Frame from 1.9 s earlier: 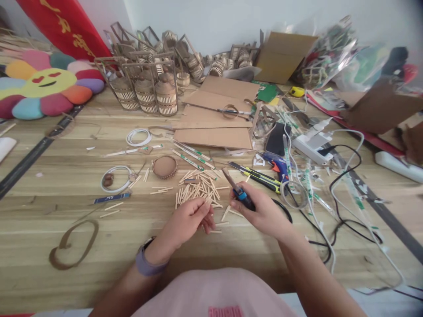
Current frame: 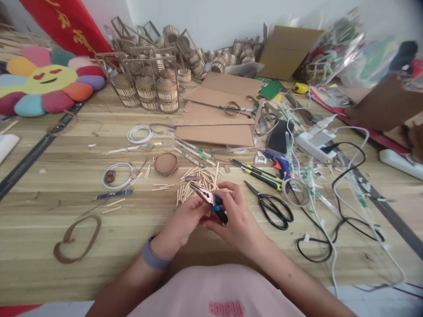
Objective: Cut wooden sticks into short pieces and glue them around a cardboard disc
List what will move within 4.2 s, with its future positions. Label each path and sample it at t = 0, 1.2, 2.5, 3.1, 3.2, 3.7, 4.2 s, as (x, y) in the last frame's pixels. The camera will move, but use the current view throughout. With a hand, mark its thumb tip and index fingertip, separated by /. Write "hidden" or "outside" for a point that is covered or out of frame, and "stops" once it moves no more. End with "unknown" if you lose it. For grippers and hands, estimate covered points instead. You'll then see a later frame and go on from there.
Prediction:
blue-handled pliers: (214, 203) hidden (234, 220) (233, 220) (233, 221) (231, 216) (243, 204)
thin wooden stick: (208, 208) (217, 208) (215, 206) (214, 206) (214, 206) (213, 203) hidden
left hand: (220, 201)/(216, 209) (224, 207)/(224, 222) (224, 208)/(221, 222) (223, 209)/(222, 221) (223, 209)/(221, 221) (218, 202)/(217, 216) (211, 197)/(210, 211)

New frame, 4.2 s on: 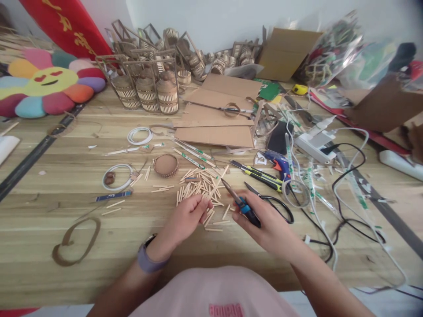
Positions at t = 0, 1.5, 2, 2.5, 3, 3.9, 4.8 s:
blue-handled pliers: (243, 205) (231, 195) (218, 200) (215, 202) (235, 203) (234, 218) (231, 219)
thin wooden stick: (226, 212) (218, 212) (213, 215) (207, 212) (211, 196) (214, 207) (215, 209)
left hand: (211, 198)/(210, 212) (220, 201)/(216, 215) (223, 205)/(218, 221) (217, 199)/(215, 209) (216, 198)/(215, 209) (225, 209)/(222, 224) (221, 211)/(213, 230)
right hand: (232, 210)/(231, 208) (227, 203)/(225, 204) (219, 209)/(208, 191) (208, 216)/(209, 190) (223, 215)/(223, 203) (230, 232)/(224, 227) (232, 235)/(227, 230)

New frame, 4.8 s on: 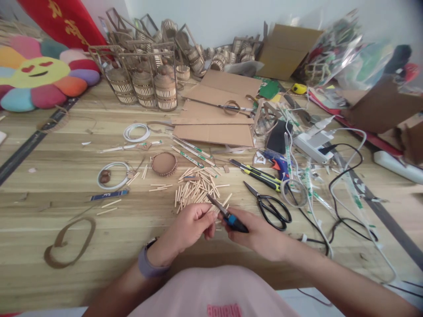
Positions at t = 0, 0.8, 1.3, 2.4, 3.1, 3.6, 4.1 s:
blue-handled pliers: (231, 219) (233, 221) (232, 221) (217, 197) (219, 202) (217, 204) (238, 189)
left hand: (221, 212)/(212, 231) (223, 210)/(220, 225) (222, 213)/(217, 228) (206, 208)/(206, 216) (220, 205)/(217, 215) (218, 200)/(215, 207) (195, 194)/(199, 201)
right hand: (231, 236)/(226, 231) (231, 237)/(223, 227) (230, 238)/(226, 230) (221, 204)/(219, 202) (216, 213)/(213, 200) (210, 215)/(205, 193) (231, 194)/(231, 182)

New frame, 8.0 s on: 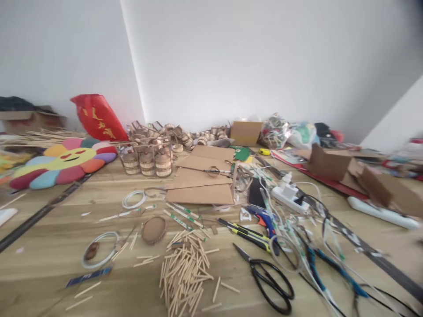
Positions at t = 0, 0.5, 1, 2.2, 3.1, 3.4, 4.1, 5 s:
blue hot glue gun: (262, 217) (262, 214) (273, 216) (263, 196) (273, 213) (281, 215) (265, 217) (240, 228)

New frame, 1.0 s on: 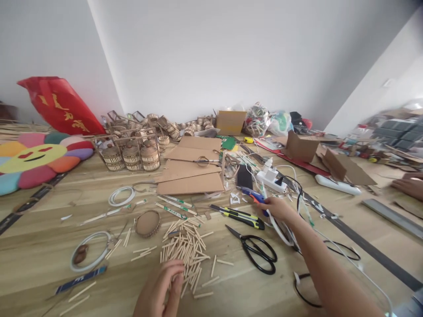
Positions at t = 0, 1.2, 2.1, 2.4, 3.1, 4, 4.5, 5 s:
blue hot glue gun: (256, 198) (249, 179) (255, 196) (262, 196) (251, 197) (232, 211) stops
pile of short wooden sticks: (184, 251) (184, 251) (184, 251) (184, 251) (184, 261) (183, 263) stops
right hand: (253, 206)/(263, 212) (244, 193)/(253, 197) (248, 206)/(252, 208) (252, 204)/(255, 206) (241, 211)/(245, 212) (227, 226)/(229, 223) (223, 228)/(228, 229) (224, 226)/(229, 228)

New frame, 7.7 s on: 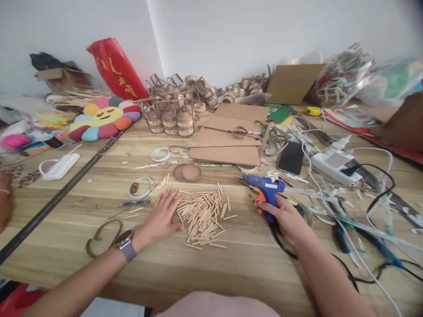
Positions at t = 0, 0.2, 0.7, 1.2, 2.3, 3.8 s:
blue hot glue gun: (266, 189) (264, 190) (235, 207) (247, 181) (249, 190) (244, 202)
pile of short wooden sticks: (202, 216) (206, 217) (218, 208) (224, 188) (218, 180) (218, 180)
cardboard disc with raised rim: (191, 173) (191, 173) (191, 173) (191, 173) (190, 171) (204, 212)
left hand: (188, 225)/(184, 194) (202, 262)/(201, 205) (228, 227)/(220, 194) (231, 194)/(223, 176) (200, 177)/(197, 170) (210, 225)/(209, 199)
right hand: (255, 202)/(259, 202) (253, 203)/(258, 204) (237, 225)/(233, 218) (240, 192)/(242, 188) (243, 203)/(241, 196) (235, 212)/(236, 211)

